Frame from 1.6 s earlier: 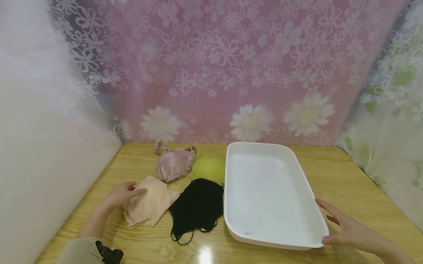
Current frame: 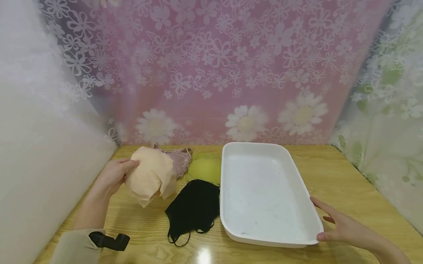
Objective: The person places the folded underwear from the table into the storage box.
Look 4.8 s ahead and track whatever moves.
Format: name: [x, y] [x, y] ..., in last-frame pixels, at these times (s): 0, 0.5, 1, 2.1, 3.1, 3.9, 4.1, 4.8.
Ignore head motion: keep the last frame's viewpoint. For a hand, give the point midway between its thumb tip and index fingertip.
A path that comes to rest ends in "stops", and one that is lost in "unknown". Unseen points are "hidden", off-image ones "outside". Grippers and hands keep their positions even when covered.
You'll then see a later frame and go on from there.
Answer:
beige folded bra: [151, 175] [179, 147] [218, 140] [253, 168] [253, 172] stops
left hand: [145, 158] [171, 133] [209, 126] [248, 157] [239, 149] [208, 142] [197, 144] [164, 147]

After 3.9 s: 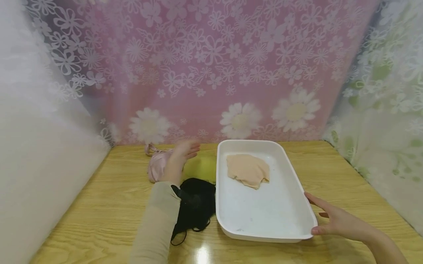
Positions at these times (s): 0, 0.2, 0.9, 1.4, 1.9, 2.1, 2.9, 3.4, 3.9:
pink satin bra: [159, 165] [159, 165] [159, 165] [159, 165] [165, 166] [165, 168] [160, 156] [174, 139] [200, 135]
left hand: [203, 141] [191, 143] [158, 146] [161, 157] [162, 163] [163, 166] [161, 150] [173, 132] [199, 126]

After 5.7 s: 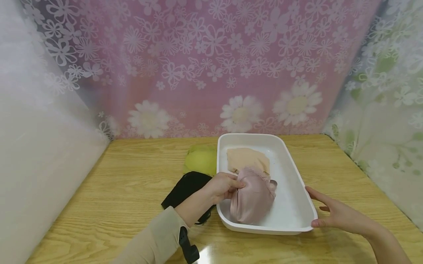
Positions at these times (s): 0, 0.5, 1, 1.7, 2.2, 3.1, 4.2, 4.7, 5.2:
black strappy bra: [185, 191] [185, 191] [185, 191] [185, 191] [185, 191] [190, 198] [193, 203] [187, 182] [198, 140]
left hand: [251, 184] [245, 189] [240, 173] [206, 160] [188, 167] [190, 181] [191, 192] [181, 172] [188, 135]

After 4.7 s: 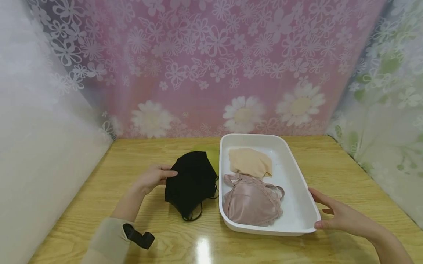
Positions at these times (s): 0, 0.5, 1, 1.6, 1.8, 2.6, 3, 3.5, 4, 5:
black strappy bra: [191, 182] [202, 140] [240, 140] [262, 152] [259, 156] [253, 162] stops
yellow-green folded bra: [213, 158] [213, 158] [213, 158] [213, 158] [213, 158] [213, 158] [213, 158] [213, 158] [204, 162] [203, 163]
left hand: [184, 172] [191, 135] [226, 131] [247, 142] [246, 146] [236, 142] [207, 134] [196, 148] [202, 154] [195, 161]

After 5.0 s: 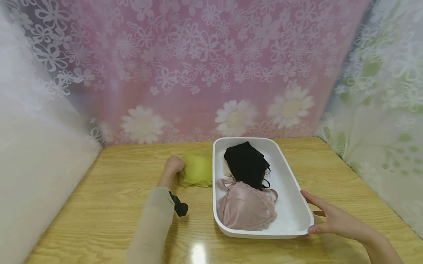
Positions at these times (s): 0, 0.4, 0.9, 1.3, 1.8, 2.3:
yellow-green folded bra: [196, 169] [186, 158] [204, 139] [251, 152] [257, 184] [251, 199]
left hand: [188, 166] [182, 149] [201, 125] [244, 137] [253, 166] [238, 183]

